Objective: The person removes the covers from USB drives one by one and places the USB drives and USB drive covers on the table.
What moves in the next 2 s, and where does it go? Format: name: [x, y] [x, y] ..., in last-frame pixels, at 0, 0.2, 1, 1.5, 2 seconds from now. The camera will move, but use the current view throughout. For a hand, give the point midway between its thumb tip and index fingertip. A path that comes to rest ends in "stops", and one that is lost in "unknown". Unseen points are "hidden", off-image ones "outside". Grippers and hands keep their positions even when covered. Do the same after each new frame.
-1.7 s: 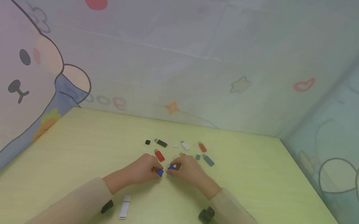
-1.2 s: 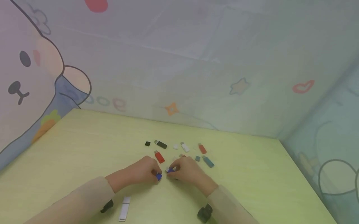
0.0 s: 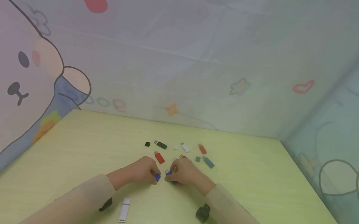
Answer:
left hand: [159, 176] [159, 176] [157, 169] [148, 169] [138, 185]
right hand: [168, 173] [168, 173] [168, 166] [160, 169] [141, 190]

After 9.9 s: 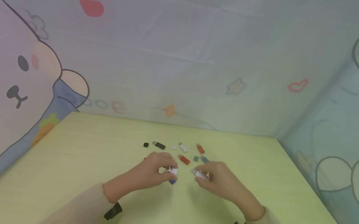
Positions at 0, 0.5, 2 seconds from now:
white USB drive: hidden [204, 164] [196, 170]
white USB cover: hidden [184, 163] [187, 171]

